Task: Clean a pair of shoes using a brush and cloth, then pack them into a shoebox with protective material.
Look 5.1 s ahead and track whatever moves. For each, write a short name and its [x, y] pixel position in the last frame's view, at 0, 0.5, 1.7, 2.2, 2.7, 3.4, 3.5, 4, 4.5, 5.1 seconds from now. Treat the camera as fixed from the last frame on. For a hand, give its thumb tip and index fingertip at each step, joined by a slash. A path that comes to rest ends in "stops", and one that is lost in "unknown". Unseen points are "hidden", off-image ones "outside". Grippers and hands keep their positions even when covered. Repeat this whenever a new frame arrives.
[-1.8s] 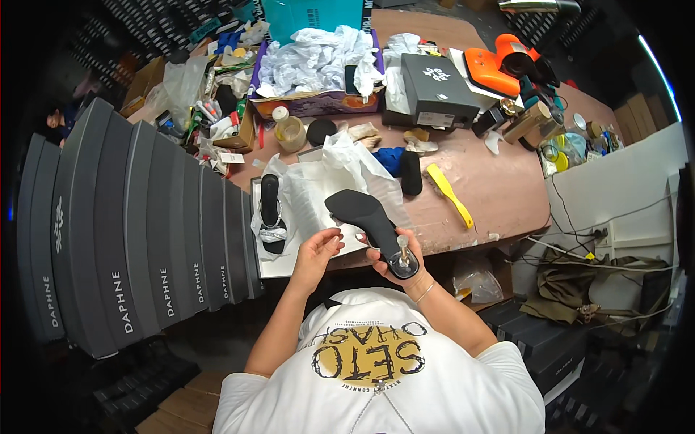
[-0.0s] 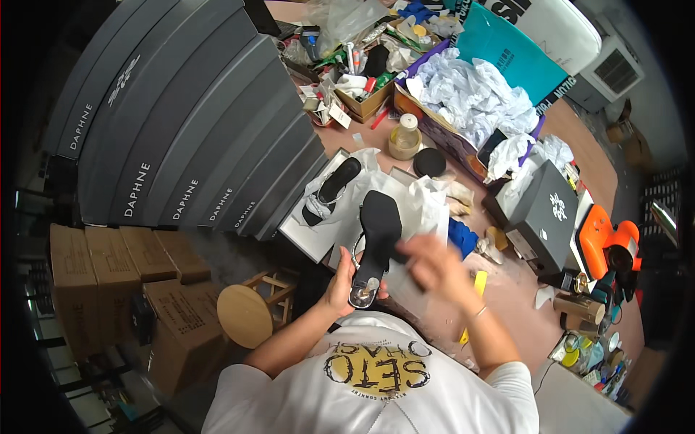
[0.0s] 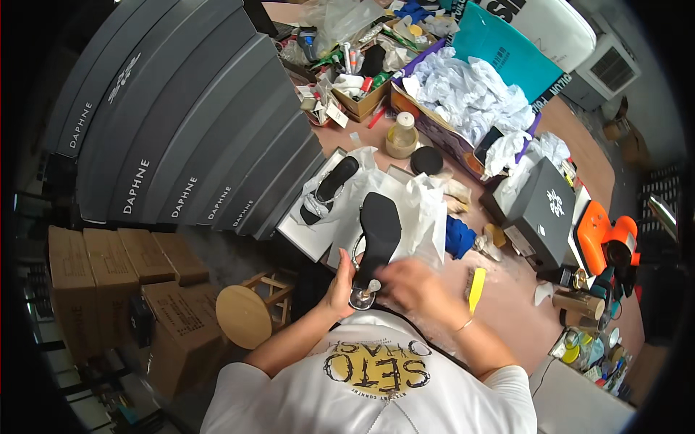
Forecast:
black high-heeled sandal: [376, 246] [366, 275] [356, 246] [463, 284] [472, 272] [462, 289] [458, 286] [380, 249] [372, 246] [441, 332]
black cleaning sponge: [381, 275] [384, 251] [483, 259] stops
white shoe dust bag: [420, 212] [420, 212] [420, 212] [413, 219] [394, 230] [386, 237] [393, 219] [397, 257] [397, 257] [397, 235]
clear plastic film scrap: hidden hidden [383, 311] hidden hidden hidden hidden [373, 316] [382, 319] [385, 336]
left hand: [339, 248]/[381, 254] [342, 279]/[373, 284] [341, 252]/[366, 261] [405, 211]/[399, 184] [333, 213]/[339, 214] [377, 270]/[369, 267] [367, 275]/[371, 269] [375, 246]/[379, 253] [371, 241]/[375, 248] [390, 225]/[396, 217]
right hand: [407, 264]/[400, 247] [387, 272]/[385, 260] [416, 297]/[404, 294] [465, 302]/[450, 283] [494, 292]/[459, 288] [476, 303]/[441, 289] [461, 301]/[441, 286] [385, 322]/[409, 309] [386, 330]/[398, 321] [417, 374]/[444, 330]

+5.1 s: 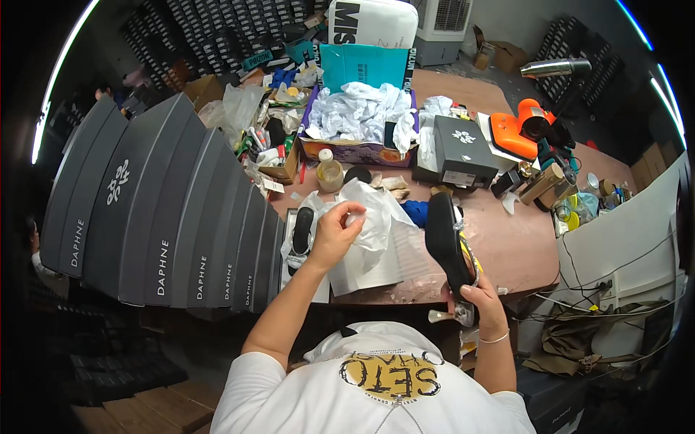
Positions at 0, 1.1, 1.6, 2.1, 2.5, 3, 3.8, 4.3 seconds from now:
black high-heeled sandal: [450, 252] [406, 269] [399, 242] [380, 237] [354, 226] [319, 244] hidden hidden
white shoe dust bag: [369, 217] [377, 239] [402, 245] [393, 246] [361, 235] [329, 254] [363, 233] [392, 241]
striped white tissue paper: [367, 255] [367, 255] [367, 255] [367, 255] [367, 255] [367, 255] [372, 236] [375, 239]
left hand: [361, 220]/[361, 213] [372, 256]/[380, 243] [401, 303]/[414, 292] [362, 281]/[330, 248] [335, 270]/[350, 265] [308, 268]/[313, 259] [334, 288]/[340, 294] [357, 272]/[362, 261]
right hand: [462, 288]/[451, 253] [426, 266]/[400, 271] [422, 250]/[415, 240] [394, 258]/[391, 244] [366, 268]/[365, 240] [328, 289]/[323, 258] [361, 259]/[365, 239] [394, 256]/[391, 250]

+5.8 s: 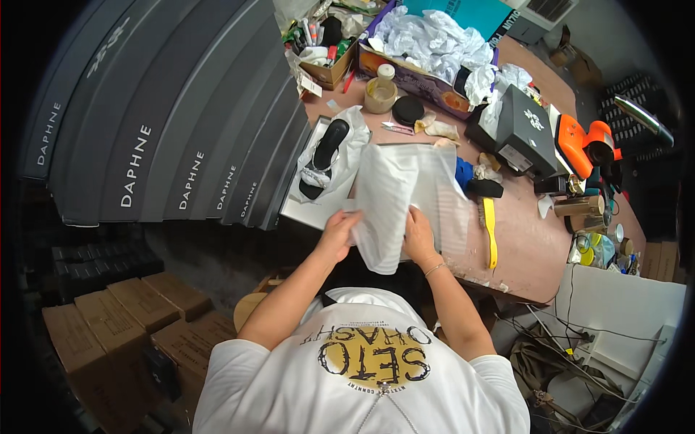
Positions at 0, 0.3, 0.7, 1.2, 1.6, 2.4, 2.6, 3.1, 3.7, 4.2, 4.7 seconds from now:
white shoe dust bag: hidden [408, 200] [406, 215] [410, 206] [415, 190] hidden hidden hidden hidden hidden hidden
striped white tissue paper: [396, 203] [348, 205] [354, 205] [395, 198] [390, 201] [433, 206] [426, 206] [433, 203] stops
clear plastic film scrap: hidden [295, 238] [297, 252] [318, 264] [316, 259] [352, 218] [362, 207] [390, 220] [415, 233] [339, 277] hidden
left hand: [357, 212]/[359, 208] [305, 227]/[303, 228] [306, 236]/[305, 241] [327, 235]/[328, 245] [324, 229]/[325, 238] [408, 202]/[404, 198] [357, 174]/[373, 181] [392, 199]/[395, 192] [408, 238]/[413, 232] [337, 275]/[338, 274] [415, 311]/[419, 307]
right hand: [400, 231]/[402, 206] [404, 226]/[412, 201] [449, 213]/[469, 196] [429, 222]/[438, 195] [418, 220]/[424, 199] [406, 221]/[409, 210] [391, 227]/[404, 203] [449, 211]/[453, 197] [426, 235]/[418, 219] [441, 283]/[436, 274] [466, 295]/[462, 285]

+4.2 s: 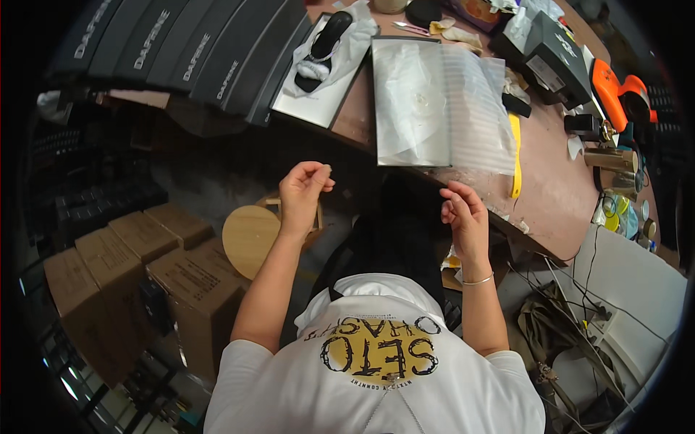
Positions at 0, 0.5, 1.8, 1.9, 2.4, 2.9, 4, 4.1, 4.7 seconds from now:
black high-heeled sandal: [321, 51] [321, 51] [324, 54] [327, 61] [416, 25] [429, 76] [369, 78] [365, 77] [376, 85]
left hand: [325, 168]/[327, 167] [419, 225]/[424, 221] [274, 160]/[277, 166] [258, 177]/[261, 184] [282, 166]/[283, 169] [286, 156]/[285, 149] [271, 156]/[270, 159] [271, 157]/[271, 160] [282, 155]/[284, 162]
right hand: [454, 194]/[449, 184] [484, 214]/[480, 201] [343, 33]/[332, 18] [339, 36]/[333, 29] [431, 75]/[436, 58] [438, 107]/[405, 108] [382, 106]/[370, 113] [380, 106]/[369, 113] [386, 118]/[376, 119]

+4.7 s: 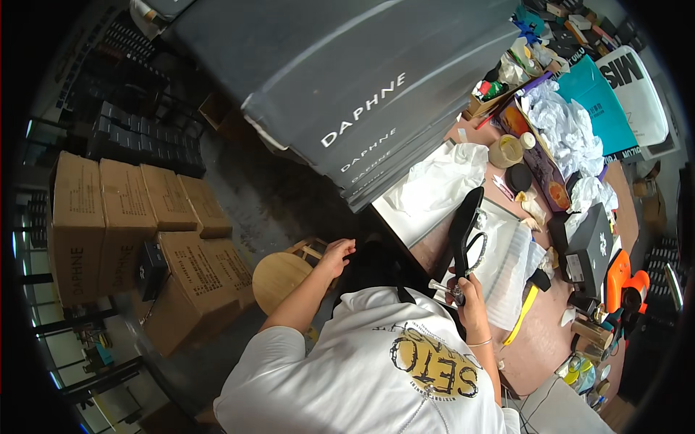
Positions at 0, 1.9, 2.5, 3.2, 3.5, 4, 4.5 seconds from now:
black high-heeled sandal: [464, 243] [412, 404] [463, 391] [494, 314] [501, 311] [516, 293] [472, 267]
white shoe dust bag: [440, 180] [440, 180] [440, 180] [431, 179] [436, 172] [468, 213] [462, 217]
left hand: [353, 238]/[351, 244] [449, 373]/[454, 372] [473, 391]/[477, 375] [494, 163]/[489, 150] [474, 160]/[472, 155] [480, 230]/[498, 216] [445, 253]/[473, 239]
right hand: [461, 279]/[452, 271] [403, 403]/[400, 393] [432, 394]/[443, 390] [497, 339]/[494, 308] [509, 330]/[495, 304] [525, 308]/[508, 286] [486, 271]/[470, 261]

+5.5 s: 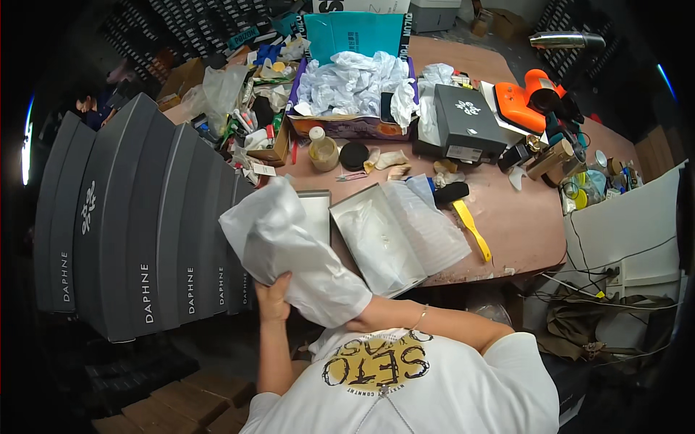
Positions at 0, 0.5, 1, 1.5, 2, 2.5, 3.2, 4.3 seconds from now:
black high-heeled sandal: [285, 241] [349, 273] [341, 285] [371, 244] [373, 229] hidden hidden hidden
white shoe dust bag: [293, 252] [345, 271] [336, 284] [364, 242] [371, 230] hidden hidden hidden
striped white tissue paper: [402, 231] [402, 231] [395, 234] [421, 224] [411, 231] [375, 234] hidden hidden
dark gray shoebox base: [378, 241] [378, 241] [378, 241] [378, 241] [378, 241] [379, 241] [378, 246] [476, 226]
dark gray shoebox lid: [309, 222] [309, 222] [309, 222] [309, 222] [309, 222] [305, 237] [377, 240] [479, 228]
left hand: [293, 276]/[284, 254] [344, 271]/[346, 260] [330, 275]/[340, 272] [357, 243]/[361, 242] [384, 238]/[368, 227] [335, 276]/[324, 268] [358, 262]/[354, 256] [495, 314]/[514, 283]
right hand: [342, 305]/[329, 284] [373, 305]/[372, 265] [377, 251]/[380, 247] [409, 259]/[410, 251] [444, 244]/[440, 237] [376, 278]/[370, 257] [391, 234]/[400, 235] [460, 239]/[440, 221]

